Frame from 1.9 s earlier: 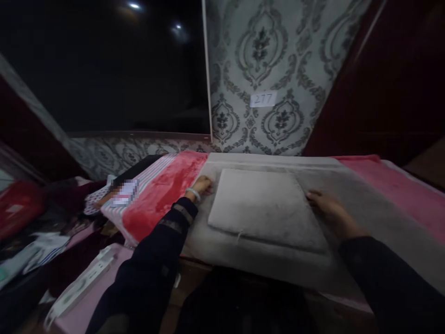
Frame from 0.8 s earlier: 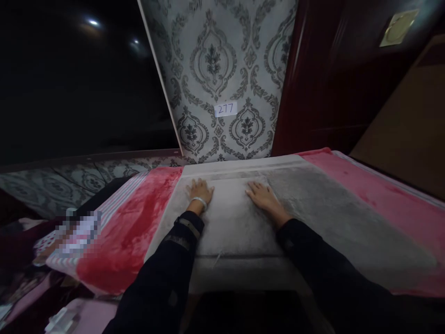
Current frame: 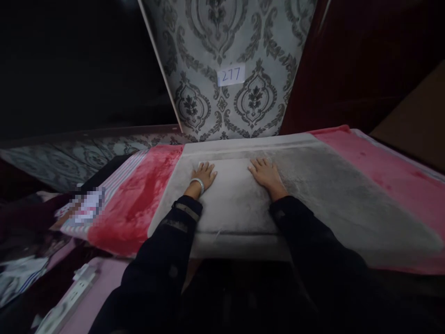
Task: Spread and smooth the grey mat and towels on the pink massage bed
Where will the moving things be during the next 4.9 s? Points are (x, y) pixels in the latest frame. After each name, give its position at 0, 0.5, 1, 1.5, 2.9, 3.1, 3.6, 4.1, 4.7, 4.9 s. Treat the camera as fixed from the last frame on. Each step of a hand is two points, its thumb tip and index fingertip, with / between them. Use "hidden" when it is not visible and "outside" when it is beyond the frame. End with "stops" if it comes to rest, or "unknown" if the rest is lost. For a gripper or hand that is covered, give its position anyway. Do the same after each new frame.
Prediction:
left hand: (216, 173)/(213, 166) (221, 193)/(218, 180) (209, 208)/(206, 194) (193, 213)/(192, 201) (226, 175)/(225, 169) (229, 170)/(227, 162) (217, 169)/(210, 164) (210, 169)/(205, 165) (243, 184)/(241, 171) (229, 180)/(224, 169)
right hand: (250, 168)/(251, 162) (247, 191)/(246, 179) (244, 203)/(244, 188) (245, 203)/(244, 188) (252, 167)/(253, 159) stops

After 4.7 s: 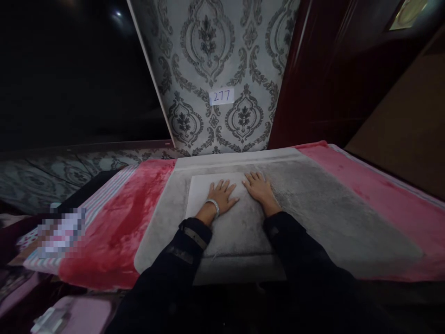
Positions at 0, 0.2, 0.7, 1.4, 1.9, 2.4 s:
left hand: (238, 198)/(235, 185) (224, 195)/(218, 183) unknown
right hand: (244, 181)/(245, 174) (244, 181)/(245, 175) (231, 191)/(233, 179) (260, 198)/(263, 189) (267, 196)/(270, 189) unknown

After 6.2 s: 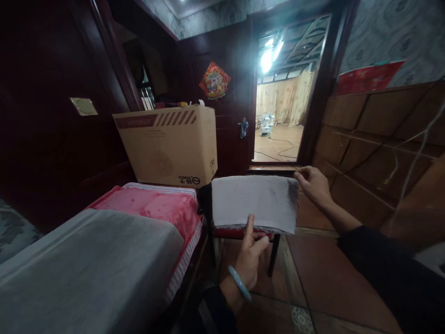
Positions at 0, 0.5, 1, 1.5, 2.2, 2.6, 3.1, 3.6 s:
left hand: (269, 237)/(250, 217) (260, 243)/(260, 229) (224, 193)/(220, 195) (218, 191)/(215, 193) (245, 190)/(244, 174) (246, 193)/(243, 177) (217, 197)/(219, 178) (195, 240)/(201, 218)
right hand: (293, 173)/(294, 174) (288, 195)/(288, 196) (285, 196)/(286, 193) (280, 193)/(282, 191) (247, 187)/(245, 174) (247, 188)/(247, 176) (256, 202)/(243, 175) (249, 194)/(245, 175)

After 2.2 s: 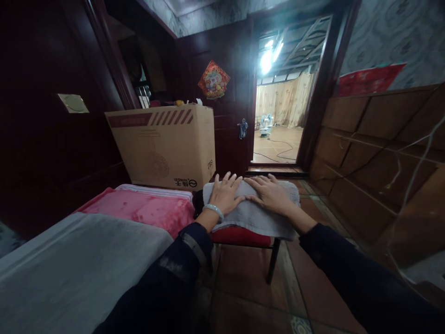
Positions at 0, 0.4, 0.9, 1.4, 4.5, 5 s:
large grey plush mat: (80, 267) (80, 267) (80, 267) (80, 267) outside outside
left hand: (244, 196)/(242, 178) (244, 199)/(241, 181) (213, 202)/(216, 182) (188, 251)/(196, 226) unknown
right hand: (246, 193)/(244, 179) (246, 194)/(246, 180) (255, 209)/(242, 180) (247, 200)/(243, 179) unknown

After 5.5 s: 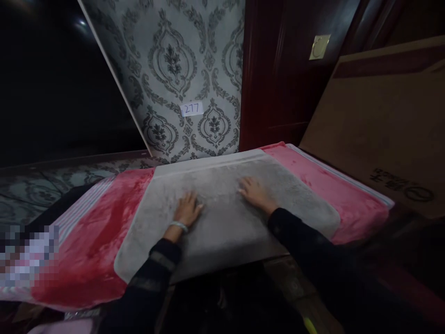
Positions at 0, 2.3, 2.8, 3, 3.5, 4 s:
left hand: (199, 205)/(197, 194) (172, 176)/(168, 173) (183, 190)/(180, 182) (194, 203)/(194, 192) (138, 237)/(140, 223) (136, 253)/(135, 239)

